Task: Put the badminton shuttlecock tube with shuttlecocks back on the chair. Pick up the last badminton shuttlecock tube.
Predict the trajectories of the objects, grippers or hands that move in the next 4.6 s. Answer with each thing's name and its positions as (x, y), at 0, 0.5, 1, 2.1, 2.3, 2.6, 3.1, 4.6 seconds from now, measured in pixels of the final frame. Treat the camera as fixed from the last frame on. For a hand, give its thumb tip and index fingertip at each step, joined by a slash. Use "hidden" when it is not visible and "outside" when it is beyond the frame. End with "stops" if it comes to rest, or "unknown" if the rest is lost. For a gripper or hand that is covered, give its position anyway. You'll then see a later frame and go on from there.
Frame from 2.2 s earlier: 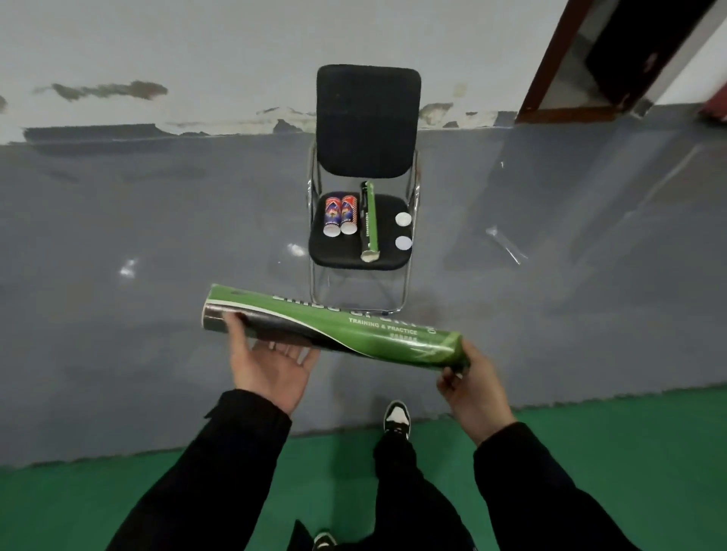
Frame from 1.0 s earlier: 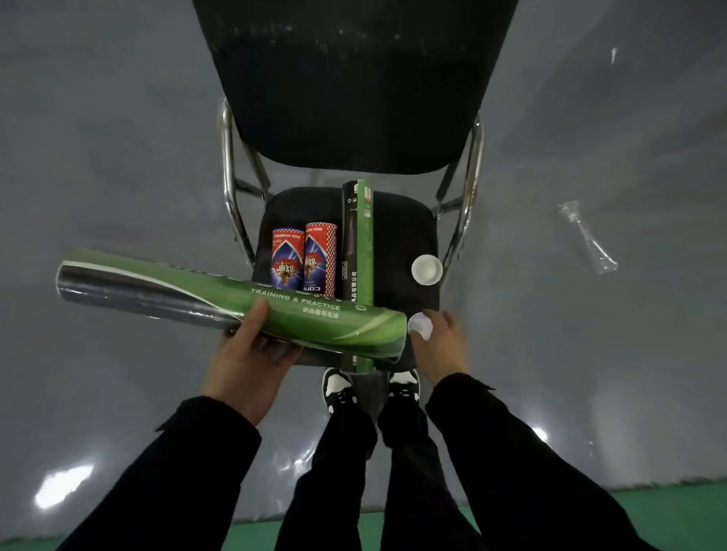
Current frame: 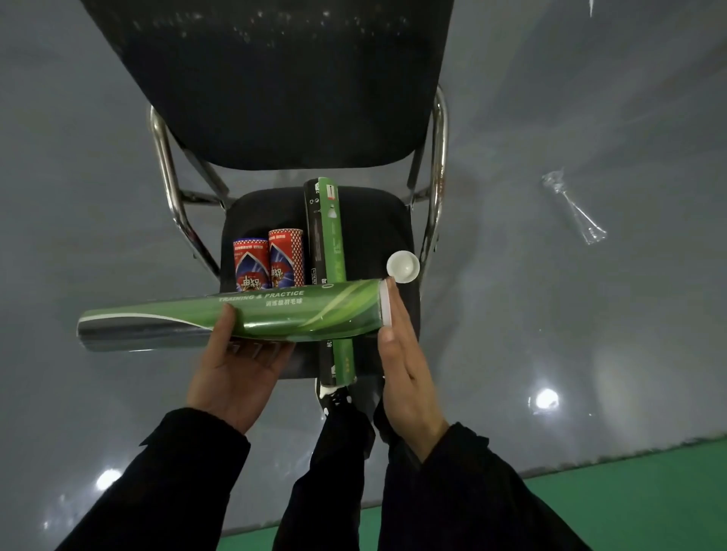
green Zhibo Sport shuttlecock tube: (235, 317) (226, 313) (217, 321) (206, 315) (207, 324) (226, 305) (356, 281) (334, 305)
green and black shuttlecock tube with torn rim: (328, 267) (328, 267) (328, 267) (328, 267) (328, 267) (328, 267) (328, 267) (250, 307)
white tube cap: (385, 303) (376, 288) (373, 288) (383, 303) hidden hidden hidden hidden
left hand: (237, 304)/(263, 299) (234, 301)/(257, 299) (227, 305)/(251, 305) (231, 302)/(249, 297) (239, 308)/(256, 301) (279, 309)/(267, 303) (315, 314)/(298, 302) (317, 456)/(278, 422)
right hand: (382, 323)/(384, 287) (380, 299)/(378, 277) (382, 306)/(376, 290) (357, 334)/(377, 290) (361, 325)/(378, 284) (337, 356)/(349, 290) (361, 356)/(387, 320) (310, 375)/(318, 340)

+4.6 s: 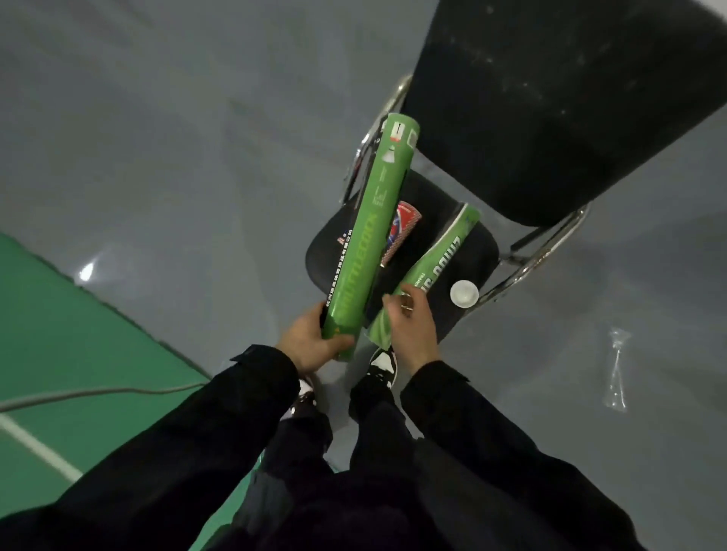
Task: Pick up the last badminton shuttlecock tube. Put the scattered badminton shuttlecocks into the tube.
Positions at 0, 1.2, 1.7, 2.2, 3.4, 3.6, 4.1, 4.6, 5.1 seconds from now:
left hand: (352, 339)/(340, 307) outside unknown
right hand: (384, 297)/(397, 285) outside outside unknown

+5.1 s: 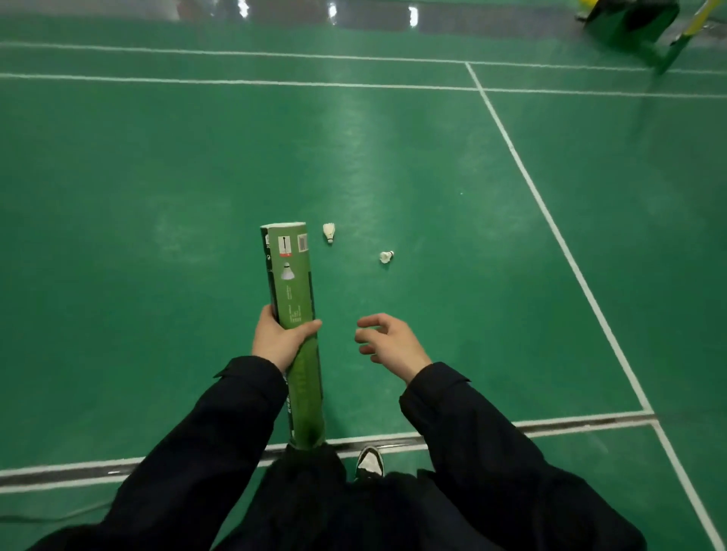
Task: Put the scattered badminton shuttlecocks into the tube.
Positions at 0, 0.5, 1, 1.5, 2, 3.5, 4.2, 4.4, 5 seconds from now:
green and black shuttlecock tube with torn rim: (295, 334) (316, 198) (318, 230) (288, 223) (295, 245) (252, 285) (306, 429) (335, 438) (365, 492)
white shuttlecock: (386, 257) (384, 252) (382, 248) (358, 226) (334, 226) hidden hidden hidden hidden
white shuttlecock: (329, 232) (329, 232) (329, 232) (329, 232) (329, 232) (286, 242) hidden hidden hidden
white shuttlecock: (307, 383) (307, 383) (307, 383) (307, 383) (307, 383) (307, 383) (307, 383) (309, 382) (302, 431)
left hand: (320, 321)/(294, 306) (332, 195)/(311, 190) (323, 239)/(315, 224) (306, 227)/(292, 226) (282, 238)/(286, 243) (238, 284)/(242, 286) (304, 430)/(303, 440) (335, 441)/(336, 453) (381, 503)/(371, 508)
right hand: (357, 332)/(356, 326) (364, 197)/(362, 196) (378, 244)/(380, 241) (356, 220)/(353, 219) (331, 224)/(329, 215) (294, 251)/(285, 250) (293, 356)/(289, 363) (314, 373)/(315, 384) (302, 426)/(303, 435)

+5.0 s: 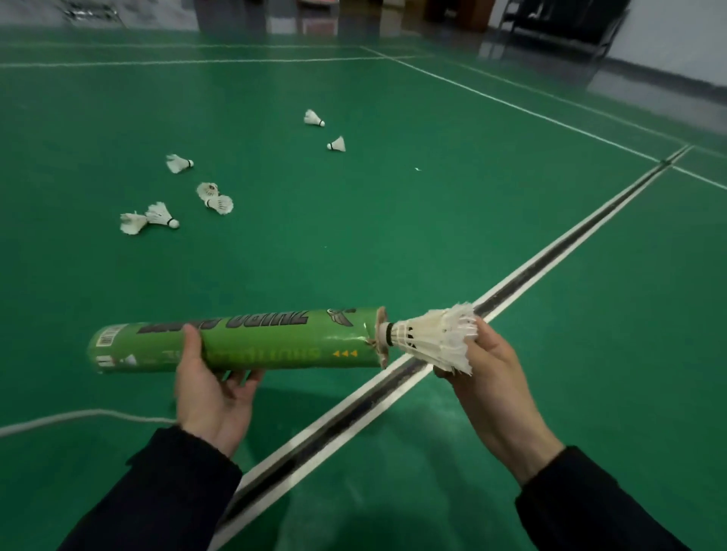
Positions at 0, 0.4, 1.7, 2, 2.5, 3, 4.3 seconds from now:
green and black shuttlecock tube with torn rim: (239, 342) (160, 298) outside outside outside (8, 35) (62, 133)
white shuttlecock: (434, 337) (255, 241) hidden hidden hidden hidden hidden
white shuttlecock: (220, 204) (220, 204) (220, 204) (220, 204) (220, 204) (220, 204) (214, 165)
white shuttlecock: (207, 191) (207, 191) (207, 191) (207, 191) (207, 191) (207, 191) (211, 164)
left hand: (194, 325)/(217, 327) (98, 287)/(133, 294) outside outside outside (13, 25)/(21, 43) (57, 120)/(63, 135)
right hand: (443, 338)/(429, 319) (280, 249)/(295, 241) outside outside (119, 12)/(121, 19) (131, 49)/(129, 69) (219, 163)/(210, 164)

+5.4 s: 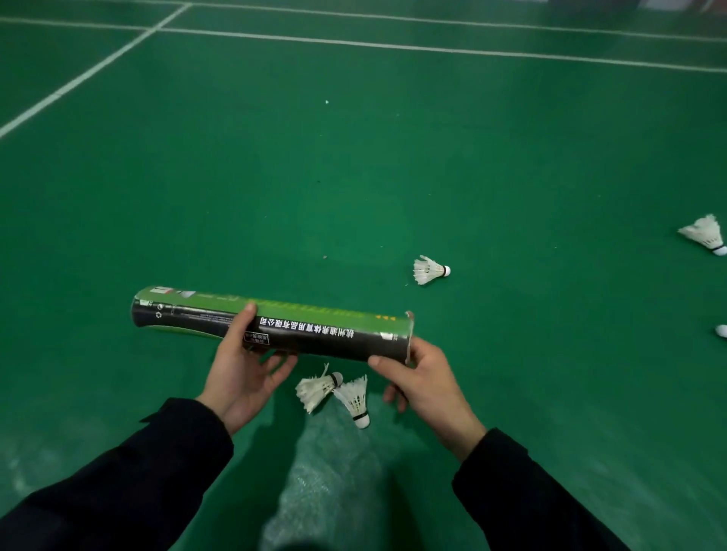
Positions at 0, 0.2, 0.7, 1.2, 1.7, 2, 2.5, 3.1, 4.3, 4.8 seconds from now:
green and black shuttlecock tube with torn rim: (273, 325) (266, 327) (164, 348) (183, 348) (210, 340) (224, 347) (191, 355) (232, 343) (268, 333) (302, 345)
white shuttlecock: (354, 400) (354, 400) (363, 393) (331, 307) hidden hidden hidden hidden hidden hidden
frayed white shuttlecock: (318, 390) (318, 390) (318, 390) (318, 390) (318, 390) (318, 390) (340, 401) (423, 291) (435, 420) (451, 350)
left hand: (258, 306)/(271, 320) (249, 308)/(265, 319) (154, 327)/(173, 340) (159, 335)/(188, 348) (186, 324)/(211, 338) (199, 326)/(215, 341) (167, 337)/(195, 353) (207, 322)/(223, 339) (241, 311)/(266, 327) (274, 325)/(302, 345)
right hand: (371, 359)/(369, 342) (363, 359)/(351, 354) (360, 390)/(364, 387) (338, 318)/(331, 317) (324, 358)/(321, 337) (322, 397)/(301, 373) (344, 415)/(338, 394) (434, 279)/(415, 248) (427, 396)/(393, 343) (464, 335)/(472, 325)

